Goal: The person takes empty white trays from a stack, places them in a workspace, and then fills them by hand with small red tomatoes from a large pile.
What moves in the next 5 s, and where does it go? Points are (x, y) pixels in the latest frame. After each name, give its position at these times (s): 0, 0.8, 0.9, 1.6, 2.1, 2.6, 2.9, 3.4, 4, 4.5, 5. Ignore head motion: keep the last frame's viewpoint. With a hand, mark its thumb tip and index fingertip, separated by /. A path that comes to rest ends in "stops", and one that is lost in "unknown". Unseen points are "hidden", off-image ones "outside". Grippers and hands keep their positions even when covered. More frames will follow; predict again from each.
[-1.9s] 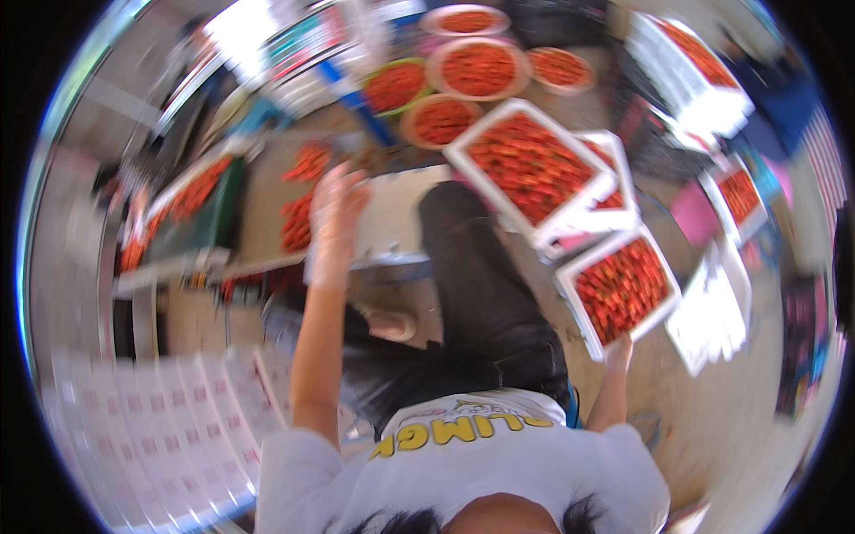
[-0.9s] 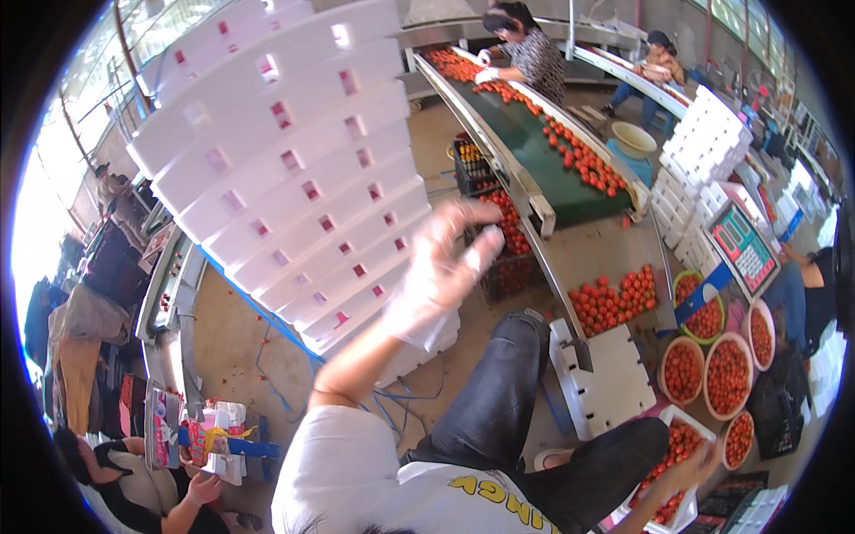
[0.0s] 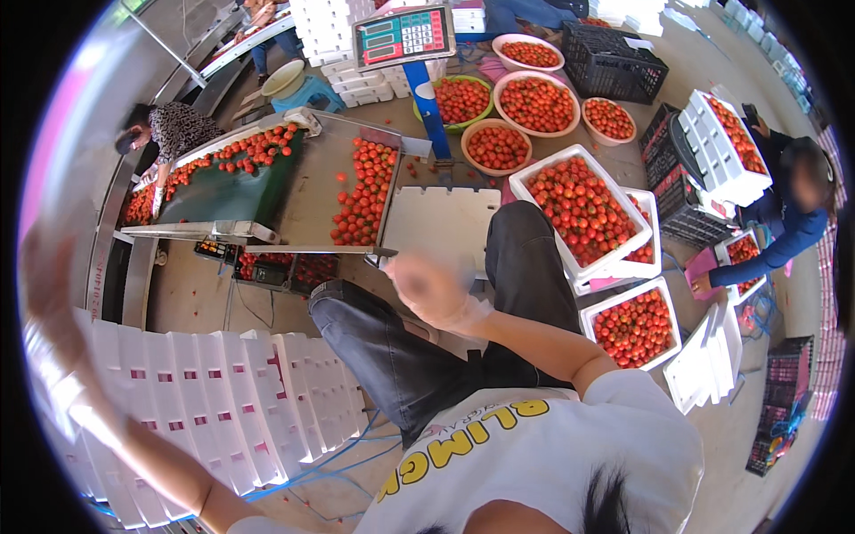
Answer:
white foam tray with pink liner: (73, 147) (501, 155) (490, 162) (449, 202) (458, 209) (460, 210) (463, 213) (465, 215) (458, 217) (454, 222) (447, 225)
metal chute gate with lever: (389, 195) (389, 195) (389, 195) (399, 190) (418, 201) (417, 202) (414, 206) (411, 206) (413, 202) (402, 201) (392, 198)
left hand: (72, 224)/(48, 222) (335, 202)/(327, 200) (334, 214)/(326, 215) (371, 251)/(381, 261) (425, 264)/(436, 271) (431, 264)/(434, 267) (432, 263)/(435, 266) (436, 262)/(436, 266) (435, 262)/(437, 268) (405, 255)/(411, 261) (372, 250)/(380, 251)
right hand: (399, 280)/(394, 266) (521, 124)/(560, 120) (513, 131)/(551, 125) (484, 185)/(493, 184) (487, 192)/(489, 186) (490, 194)/(493, 193) (492, 196)/(493, 195) (494, 201)/(496, 197) (487, 203)/(487, 201) (488, 207)/(489, 206) (488, 211)/(492, 214)

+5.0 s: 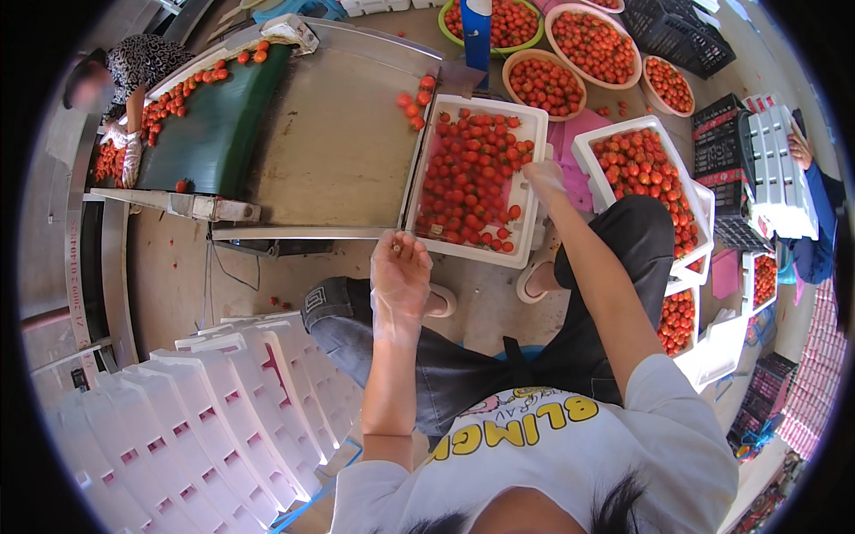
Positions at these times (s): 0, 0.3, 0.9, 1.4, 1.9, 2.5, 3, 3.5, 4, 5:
left hand: (387, 232)/(400, 236) (383, 253)/(423, 255) (353, 117)/(359, 119) (401, 114)/(405, 115) (374, 112)/(401, 104) (407, 126)/(423, 115) (333, 125)/(353, 120) (343, 119)/(361, 117) (352, 115)/(366, 116) (398, 127)/(381, 101)
right hand: (528, 170)/(531, 173) (532, 145)/(546, 132) (407, 71)/(410, 67) (399, 113)/(401, 108) (392, 116)/(397, 112) (503, 169)/(499, 171) (500, 229)/(472, 219) (516, 244)/(497, 226) (491, 207)/(471, 187) (495, 243)/(489, 243)

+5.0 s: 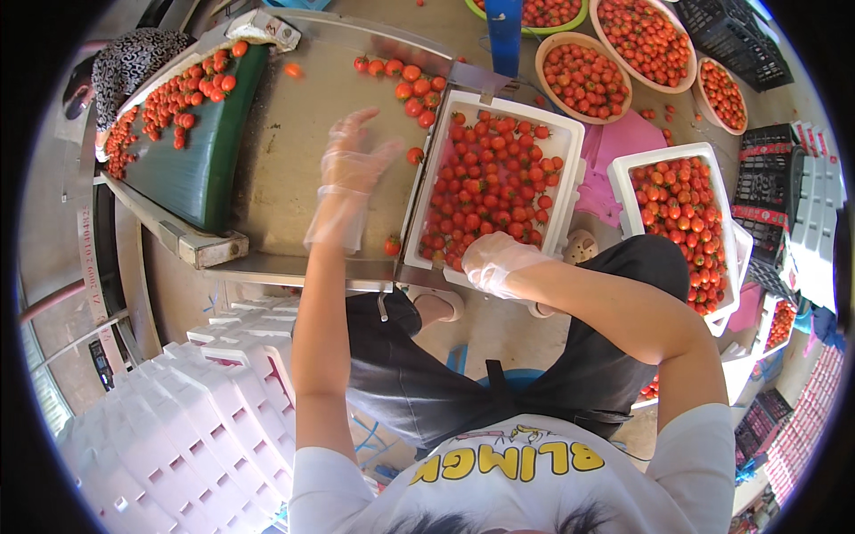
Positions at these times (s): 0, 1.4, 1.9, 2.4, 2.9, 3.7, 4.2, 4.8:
left hand: (393, 144)/(373, 110) (421, 85)/(417, 96) (444, 124)/(457, 99) (490, 156)/(493, 117) (411, 131)/(428, 77) (391, 180)/(407, 143) (405, 170)/(411, 144) (466, 177)/(485, 151)
right hand: (500, 280)/(494, 276) (478, 273)/(475, 271) (491, 287)/(481, 279) stops

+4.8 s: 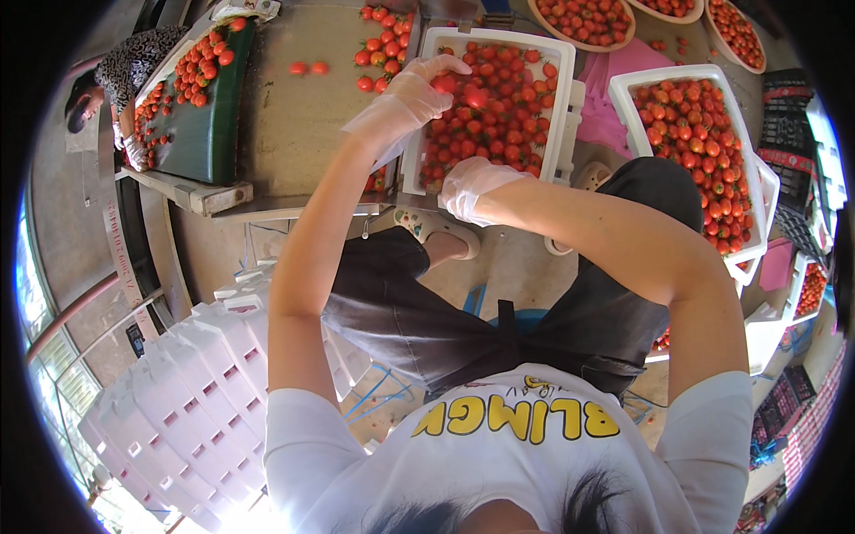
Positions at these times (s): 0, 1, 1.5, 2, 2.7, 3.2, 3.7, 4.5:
left hand: (449, 97)/(466, 71) (394, 96)/(399, 59) (402, 85)/(404, 65) (437, 110)/(460, 84) (443, 131)/(462, 103) (392, 110)/(394, 88) (352, 126)/(344, 106) (346, 157)/(352, 172)
right hand: (489, 205)/(481, 202) (488, 205)/(478, 201) (490, 206)/(480, 202) (466, 198)/(472, 196) (486, 174)/(491, 173) (485, 153)/(490, 147) (460, 81)/(471, 82) (560, 98)/(572, 107)

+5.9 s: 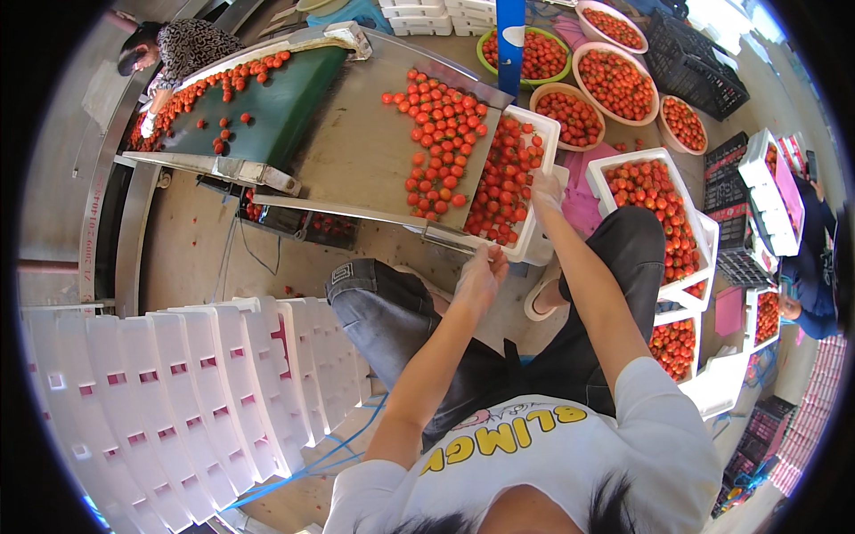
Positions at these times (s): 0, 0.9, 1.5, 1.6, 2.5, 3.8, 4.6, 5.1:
metal chute gate with lever: (476, 167) (459, 166) (462, 164) (460, 162) (444, 148) stops
left hand: (487, 246)/(498, 249) (484, 245)/(496, 252) (460, 232)/(474, 241) (454, 230)/(467, 238) (516, 221)/(489, 188) (499, 220)/(480, 199) (509, 219)/(485, 200) (431, 136)/(434, 135)
right hand: (539, 167)/(541, 179) (543, 167)/(544, 180) (546, 172)/(549, 183) (547, 173)/(549, 184) (492, 180)/(494, 165) (484, 192)/(490, 166) (487, 125)/(484, 109) (421, 124)/(429, 116)

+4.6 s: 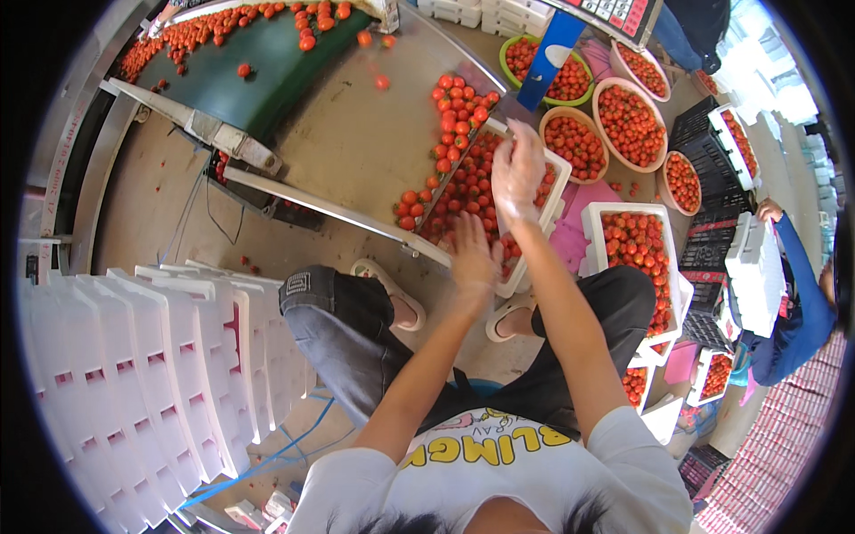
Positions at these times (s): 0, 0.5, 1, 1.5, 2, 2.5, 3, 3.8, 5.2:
left hand: (496, 242)/(476, 217) (440, 138)/(441, 136) (407, 115)/(433, 110) (485, 157)/(499, 161) (473, 195)/(469, 191) (475, 186)/(467, 183) (503, 205)/(512, 212) (493, 249)/(503, 255) (503, 262)/(508, 267)
right hand: (504, 142)/(506, 126) (430, 121)/(440, 113) (412, 125)/(417, 118) (483, 169)/(488, 162) (490, 179)/(500, 178) (529, 154)/(523, 160) (431, 102)/(443, 100) (503, 184)/(503, 180) (610, 142)/(613, 150)

